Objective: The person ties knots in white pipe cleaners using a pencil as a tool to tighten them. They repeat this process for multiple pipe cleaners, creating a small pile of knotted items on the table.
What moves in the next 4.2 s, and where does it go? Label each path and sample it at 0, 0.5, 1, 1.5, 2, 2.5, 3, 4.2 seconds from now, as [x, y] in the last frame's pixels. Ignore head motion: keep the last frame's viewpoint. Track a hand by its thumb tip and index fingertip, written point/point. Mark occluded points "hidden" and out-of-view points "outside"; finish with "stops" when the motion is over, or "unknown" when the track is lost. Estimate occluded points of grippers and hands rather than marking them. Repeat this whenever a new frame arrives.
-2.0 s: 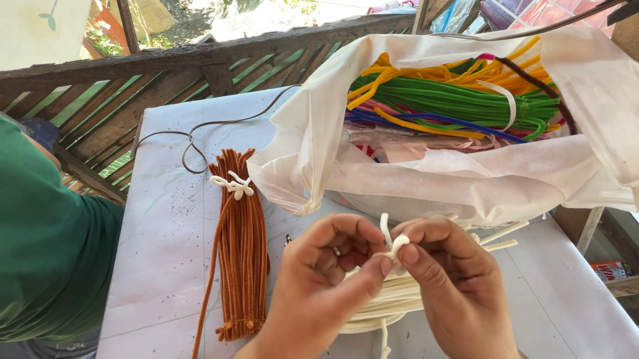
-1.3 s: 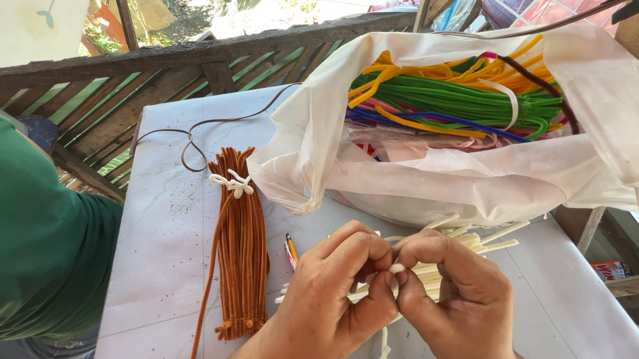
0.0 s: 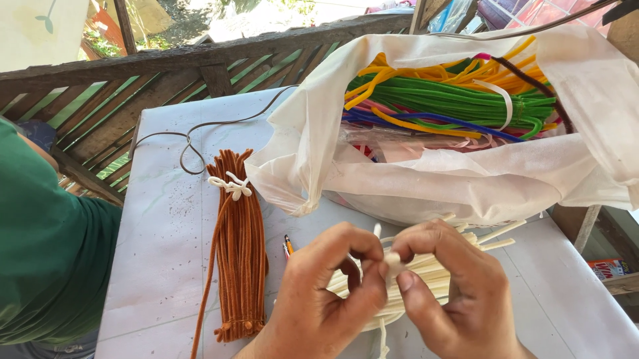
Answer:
white pipe cleaner flower: [390, 261] [393, 256] [381, 248] [380, 261] [344, 305] [347, 302] [347, 304] [359, 315]
left hand: [383, 269]/[377, 268] [387, 267]/[388, 266] [369, 253]/[368, 256] [370, 263]/[371, 265] [334, 308]/[335, 308] [335, 301]/[335, 306] [337, 302]/[337, 307] [357, 321]/[356, 320]
right hand: [408, 268]/[401, 265] [405, 259]/[404, 256] [407, 264]/[399, 231] [415, 287]/[399, 282] [383, 299]/[373, 297] [369, 309]/[360, 303] [367, 309]/[359, 304] [372, 315]/[369, 311]

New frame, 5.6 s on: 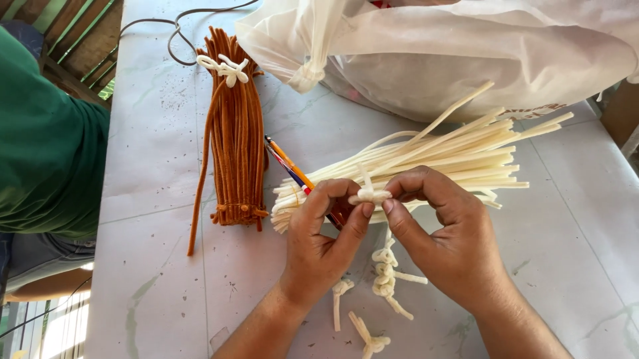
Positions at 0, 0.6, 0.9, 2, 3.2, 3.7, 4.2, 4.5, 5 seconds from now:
white pipe cleaner flower: [371, 195] [379, 201] [408, 178] [415, 173] [394, 223] [370, 228] [421, 247] [440, 203] [435, 203]
left hand: [369, 207]/[362, 200] [383, 208]/[376, 202] [414, 186]/[408, 190] [404, 181]/[397, 176] [435, 261]/[452, 137] [430, 196]/[432, 258] [441, 275]/[472, 236] [424, 181]/[412, 199] [434, 201]/[418, 207]
right hand: [393, 202]/[391, 197] [390, 199]/[387, 197] [422, 186]/[417, 179] [437, 182]/[429, 171] [414, 215]/[398, 213] [390, 231]/[393, 254] [431, 245]/[414, 231] [447, 206]/[432, 199] [434, 219]/[439, 208]

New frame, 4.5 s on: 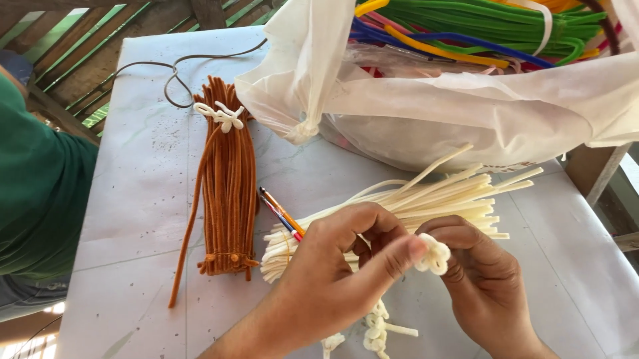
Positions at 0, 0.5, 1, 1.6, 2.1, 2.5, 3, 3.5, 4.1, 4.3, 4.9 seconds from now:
white pipe cleaner flower: [431, 255] [426, 254] [428, 247] [318, 329] [335, 322] stops
pair of pencils, orange and flag-patterned: [290, 223] [290, 223] [290, 223] [290, 223] [309, 213] [303, 196] [306, 198] [305, 191] [326, 166] [339, 175] [365, 217]
single white pipe cleaner: hidden hidden hidden hidden hidden [454, 221] [438, 226] [440, 215] [434, 208] [437, 210] [442, 233]
left hand: [419, 241]/[407, 256] [427, 257]/[412, 262] [431, 258]/[424, 256] [353, 246]/[352, 247] [329, 251]/[338, 241] [317, 252]/[325, 237] [272, 201]/[289, 194] [276, 194]/[289, 193] [316, 176]/[310, 172] [322, 188]/[327, 178] [340, 229]/[370, 208]
right hand: [437, 257]/[423, 249] [425, 268]/[430, 258] [440, 256]/[438, 249] [401, 280]/[401, 283] [400, 239]/[399, 234] [438, 232]/[431, 221] [460, 237]/[456, 230] [464, 228]/[462, 219] [455, 231]/[439, 221] [460, 231]/[436, 207] [458, 238]/[442, 234]

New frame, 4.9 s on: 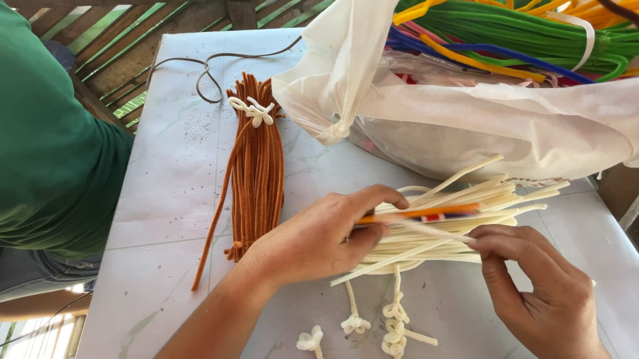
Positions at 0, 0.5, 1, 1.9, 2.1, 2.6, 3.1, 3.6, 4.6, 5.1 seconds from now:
pair of pencils, orange and flag-patterned: [409, 215] [437, 243] [435, 250] [454, 264] [534, 293] [490, 227] outside [464, 226] outside [556, 298]
single white pipe cleaner: [471, 241] [481, 255] [476, 259] [542, 259] [532, 284] [413, 317] [524, 311] [443, 296] [483, 248] [484, 288]
left hand: [369, 229]/[400, 211] [410, 256]/[411, 247] [437, 263]/[429, 251] [422, 264]/[405, 274] [450, 280]/[432, 290] [418, 237]/[405, 234] [455, 354]/[446, 352] [414, 238]/[395, 236] [489, 272]/[469, 267] [449, 295]/[425, 286]
right hand: [488, 248]/[472, 243] [489, 262]/[483, 252] [461, 260]/[462, 253] [455, 275]/[444, 255] [563, 300]/[518, 271] [424, 336]/[419, 326] [562, 308]/[534, 291] [478, 317]/[469, 307] [482, 208]/[470, 204] [554, 266]/[534, 245]

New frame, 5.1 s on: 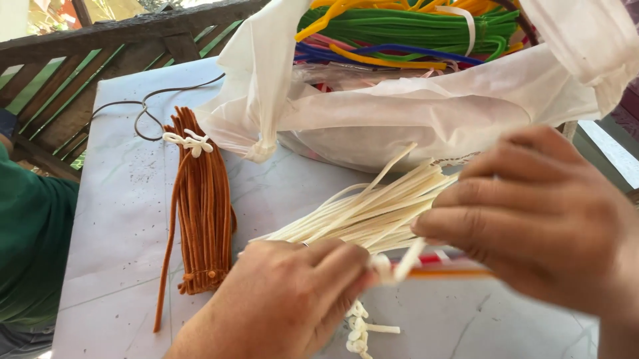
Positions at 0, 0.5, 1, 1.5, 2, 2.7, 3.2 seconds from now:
pair of pencils, orange and flag-patterned: [429, 266] [364, 197] [416, 257] [403, 219] [411, 217] [359, 178] [354, 156]
single white pipe cleaner: [391, 269] [339, 209] [374, 263] [367, 225] [374, 219] [332, 190] [333, 176]
left hand: [370, 281]/[349, 278] [322, 217]/[309, 223] [355, 276]/[342, 274] [344, 237]/[338, 236] [373, 252]/[354, 227] [322, 205]/[312, 205] [337, 192]/[337, 170]
right hand: [435, 237]/[421, 220] [378, 236]/[372, 231] [389, 230]/[382, 241] [382, 241]/[372, 239] [392, 234]/[375, 217] [349, 195]/[337, 212] [350, 177]/[341, 193]

